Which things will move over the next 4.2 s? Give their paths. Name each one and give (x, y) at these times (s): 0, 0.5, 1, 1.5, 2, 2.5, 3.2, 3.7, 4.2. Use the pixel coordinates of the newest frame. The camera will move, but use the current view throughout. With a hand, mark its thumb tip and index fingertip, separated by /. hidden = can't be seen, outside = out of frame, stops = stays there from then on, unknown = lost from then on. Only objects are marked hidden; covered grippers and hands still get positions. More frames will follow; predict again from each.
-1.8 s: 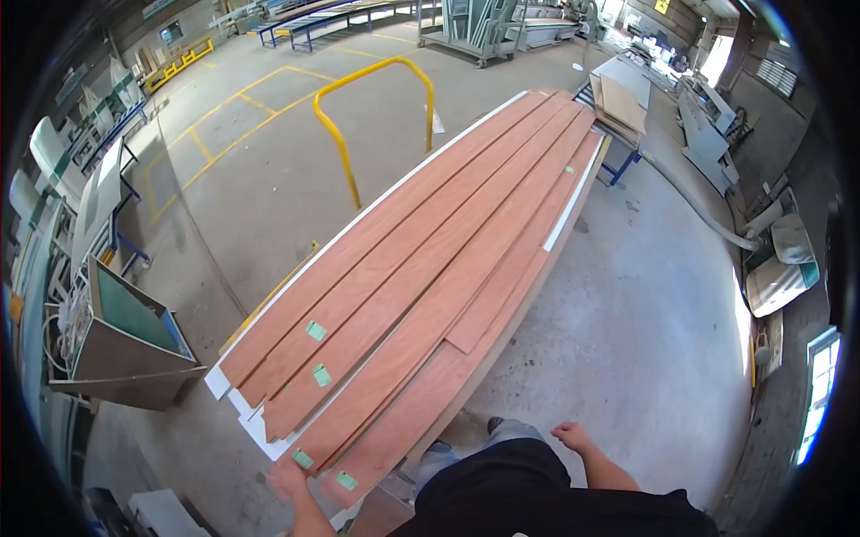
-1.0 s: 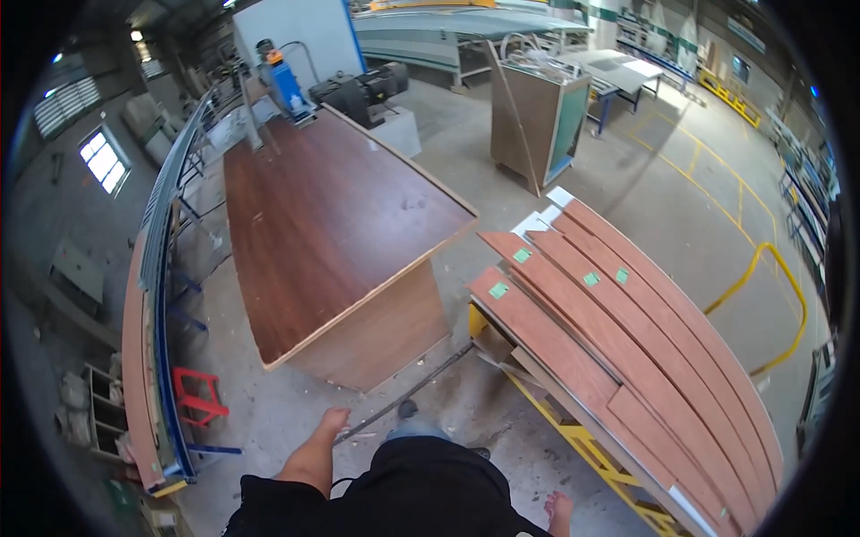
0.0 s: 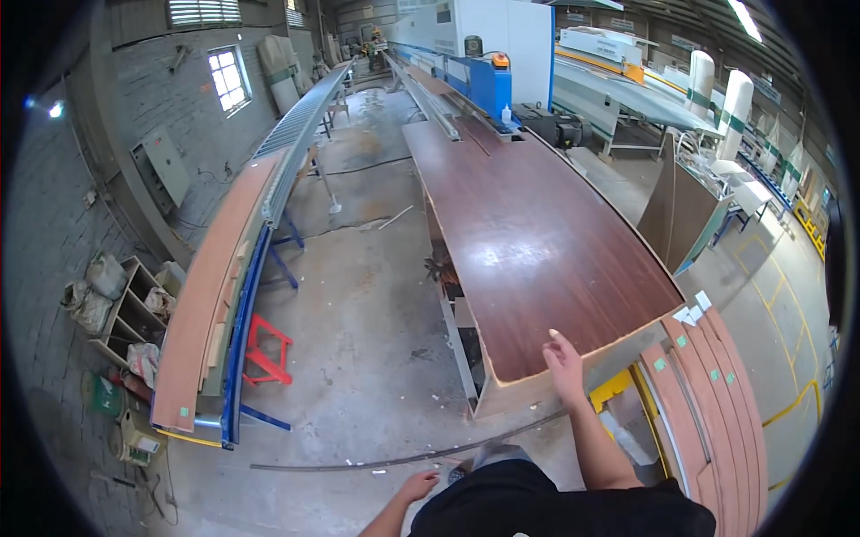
left hand: (438, 480)/(437, 476) (426, 461)/(429, 459) (403, 407)/(405, 407) (396, 362)/(398, 369) (388, 296)/(395, 303) (425, 227)/(429, 237) (407, 208)/(410, 220) (402, 202)/(408, 214) (389, 201)/(398, 209)
right hand: (547, 352)/(554, 332) (491, 308)/(495, 293) (484, 270)/(494, 258) (484, 269)/(493, 258) (481, 267)/(495, 262) (397, 237)/(422, 223) (383, 221)/(396, 196) (373, 210)/(391, 189) (365, 203)/(386, 192)

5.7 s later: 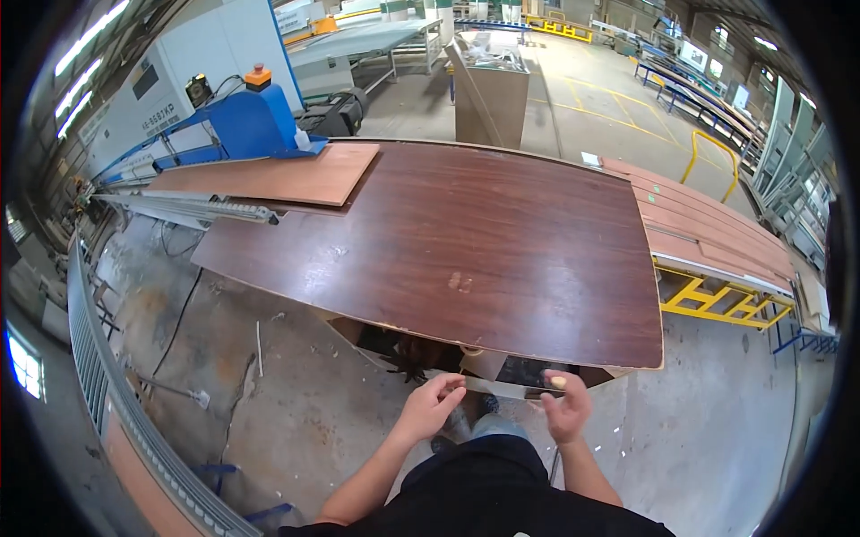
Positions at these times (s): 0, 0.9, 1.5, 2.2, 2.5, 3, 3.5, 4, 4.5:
left hand: (458, 389)/(463, 379) (449, 369)/(445, 357) (473, 283)/(463, 266) (465, 289)/(460, 269) (463, 290)/(459, 270) (463, 292)/(459, 272) (456, 285)/(453, 268) (462, 296)/(449, 279) (547, 313)/(524, 308)
right hand: (540, 397)/(553, 382) (591, 372)/(611, 350) (558, 248)/(564, 231) (512, 170)/(506, 155) (530, 171)/(520, 157) (565, 177)/(558, 164) (665, 267)/(670, 256) (696, 388)/(701, 377) (676, 279)/(673, 274)

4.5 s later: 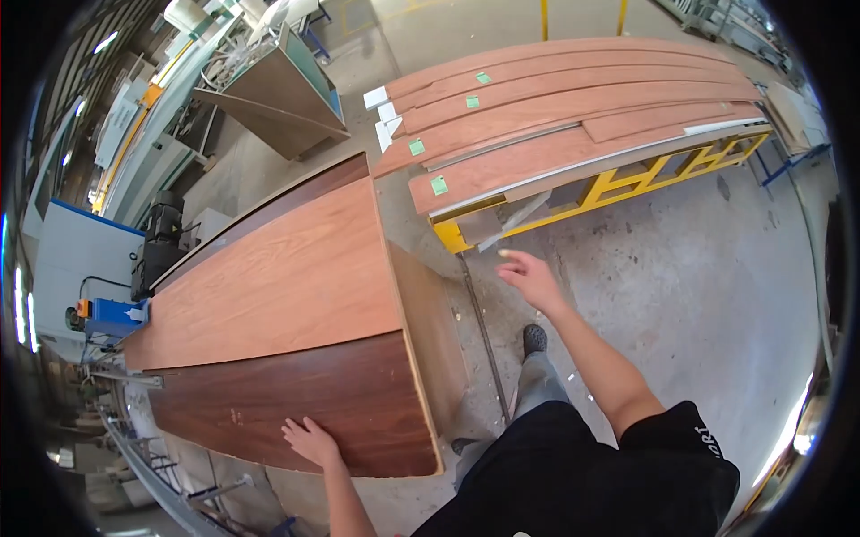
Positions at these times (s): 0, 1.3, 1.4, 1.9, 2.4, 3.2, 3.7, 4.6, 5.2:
wide light reddish wood-grain panel: (242, 298) (242, 298) (242, 298) (312, 279) (387, 258) (410, 259) (352, 273) (320, 292) (386, 320)
left hand: (306, 418)/(288, 419) (334, 406)/(313, 407) (333, 406)/(312, 407) (340, 400)/(317, 403) (333, 403)/(312, 405) (329, 402)/(310, 405) (345, 393)/(325, 397) (466, 338)/(469, 320) (496, 389)/(499, 366)
right hand: (503, 273)/(504, 255) (497, 138)/(495, 128) (511, 132)/(509, 124) (566, 124)/(565, 120) (605, 131)/(608, 123) (639, 196)/(637, 179) (514, 115)/(519, 111) (549, 154)/(559, 155) (690, 197)/(685, 195)

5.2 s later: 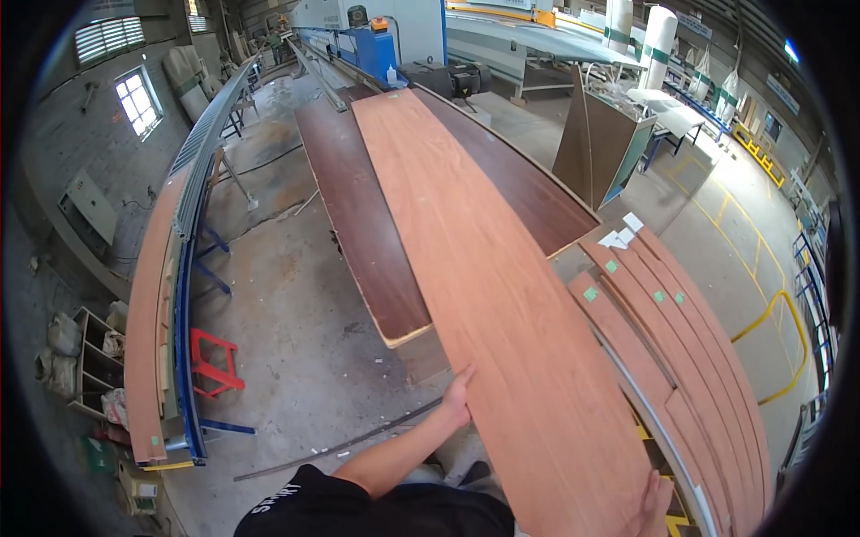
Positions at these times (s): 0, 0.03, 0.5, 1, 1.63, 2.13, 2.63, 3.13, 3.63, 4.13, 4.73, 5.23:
wide light reddish wood-grain panel: (484, 282) (483, 284) (458, 332) (436, 319) (391, 270) (344, 271) (258, 264) (237, 271) (237, 250) (232, 231) (217, 196) (217, 171)
left hand: (475, 368)/(490, 368) (477, 372)/(490, 371) (496, 468)/(509, 461) (424, 411)/(437, 408) (343, 334)/(357, 336) (290, 320)/(304, 317) (203, 311)/(215, 307) (186, 303)/(197, 302) (187, 282)/(200, 280) (196, 336)/(207, 339) (172, 262)/(164, 258) (184, 215)/(173, 215)
right hand: (658, 478)/(656, 481) (659, 479)/(657, 481) (677, 485)/(676, 492) (689, 479)/(686, 476) (618, 499)/(619, 512) (584, 502)/(604, 500) (513, 479)/(535, 486) (414, 455)/(435, 469) (305, 353)/(323, 373) (238, 237)/(254, 244) (218, 205)/(225, 203) (218, 175)/(227, 172)

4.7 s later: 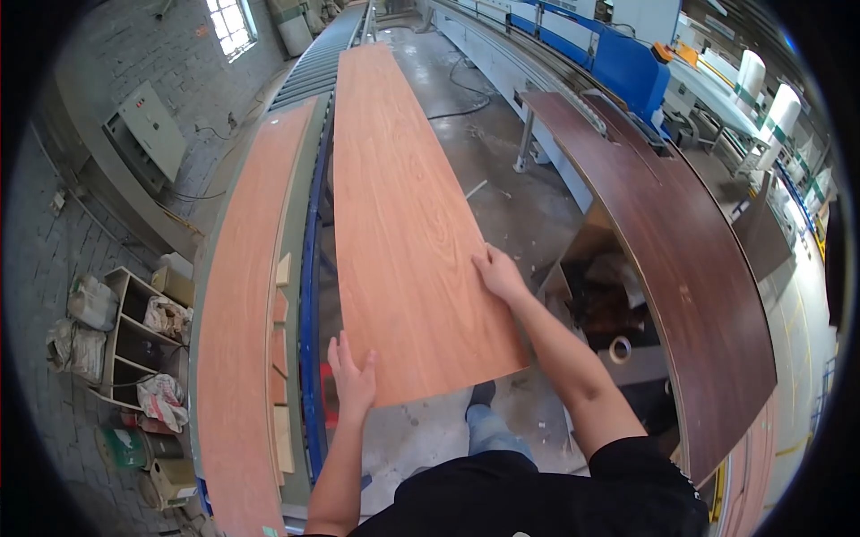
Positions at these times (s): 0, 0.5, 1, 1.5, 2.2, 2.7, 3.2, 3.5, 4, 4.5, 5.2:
wide light reddish wood-grain panel: (394, 188) (382, 108) (375, 67) (369, 49) (371, 27) (370, 36) (374, 26) (377, 22) (374, 15) (377, 11) (376, 7)
left hand: (372, 354)/(342, 333) (359, 228)/(330, 218) (358, 133)/(338, 128) (352, 89)/(338, 84) (360, 56)/(349, 53) (361, 43)/(351, 45) (361, 41)/(353, 41) (371, 29)/(366, 30) (393, 29)/(391, 32) (382, 12)/(383, 15) (365, 19)/(359, 19)
right hand: (477, 257)/(480, 250) (431, 170)/(440, 167) (410, 107)/(416, 106) (391, 72)/(396, 71) (388, 44)/(391, 44) (389, 37)/(387, 41) (388, 35)/(389, 34) (385, 36)/(387, 39) (379, 27)/(381, 30) (379, 23)/(381, 25) (378, 16)/(380, 18)

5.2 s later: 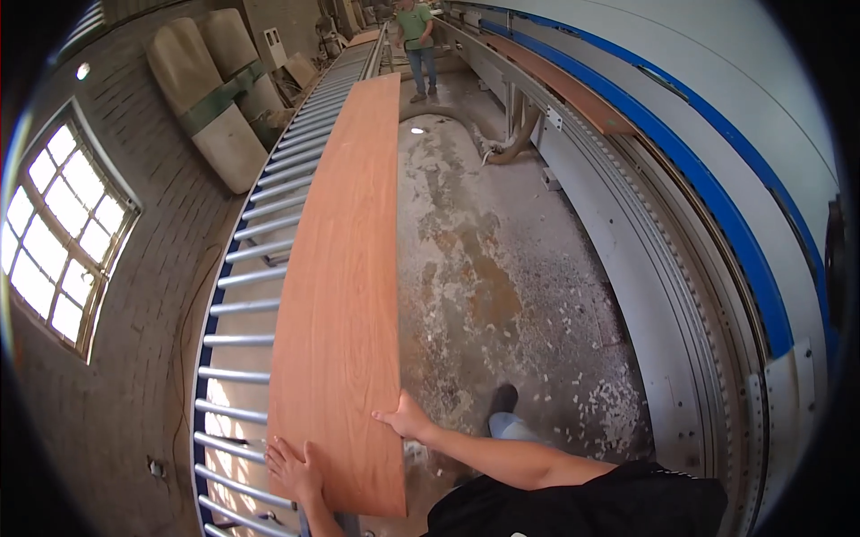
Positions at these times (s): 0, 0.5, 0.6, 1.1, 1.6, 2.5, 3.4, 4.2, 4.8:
wide light reddish wood-grain panel: (349, 242) (361, 143) (362, 131) (372, 91) (375, 70) (382, 45) (386, 32) stops
left hand: (307, 448)/(274, 441) (316, 279)/(290, 276) (322, 248)/(296, 246) (342, 161)/(322, 160) (354, 118)/(344, 117) (418, 107)/(412, 115) (408, 76)/(404, 81) (398, 63)/(401, 67) (398, 49)/(398, 51)
right hand: (374, 412)/(389, 396) (372, 245)/(386, 246) (376, 219)/(388, 221) (381, 141)/(390, 146) (384, 104)/(390, 109) (390, 65)/(390, 67) (393, 46)/(394, 47) (395, 35)/(396, 38) (395, 32)/(395, 34)

